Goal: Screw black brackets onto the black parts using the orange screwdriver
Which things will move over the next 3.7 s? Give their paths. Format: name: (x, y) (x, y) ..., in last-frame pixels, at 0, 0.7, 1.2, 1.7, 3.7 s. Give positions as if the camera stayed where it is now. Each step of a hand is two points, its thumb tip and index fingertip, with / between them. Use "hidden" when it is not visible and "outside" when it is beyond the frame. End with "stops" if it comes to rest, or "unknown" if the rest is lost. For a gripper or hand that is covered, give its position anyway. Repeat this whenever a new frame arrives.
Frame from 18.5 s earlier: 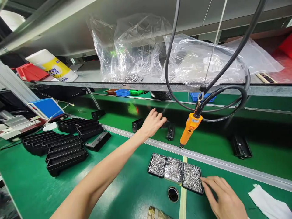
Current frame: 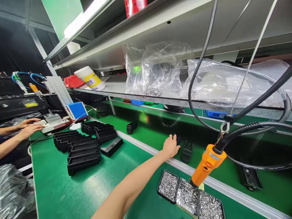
black plastic housing: (188, 151) (192, 149) (161, 140) (148, 177) (147, 176)
left hand: (180, 146)/(177, 138) (193, 143)/(197, 147) (162, 147)/(160, 136) (147, 173)/(151, 169) (146, 173)/(149, 171)

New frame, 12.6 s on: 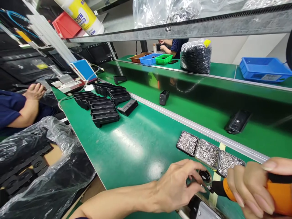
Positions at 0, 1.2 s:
orange electric screwdriver: (260, 192) (239, 169)
left hand: (204, 187)/(208, 171) outside/(216, 209)
right hand: outside/(268, 170) (228, 155)/(230, 156)

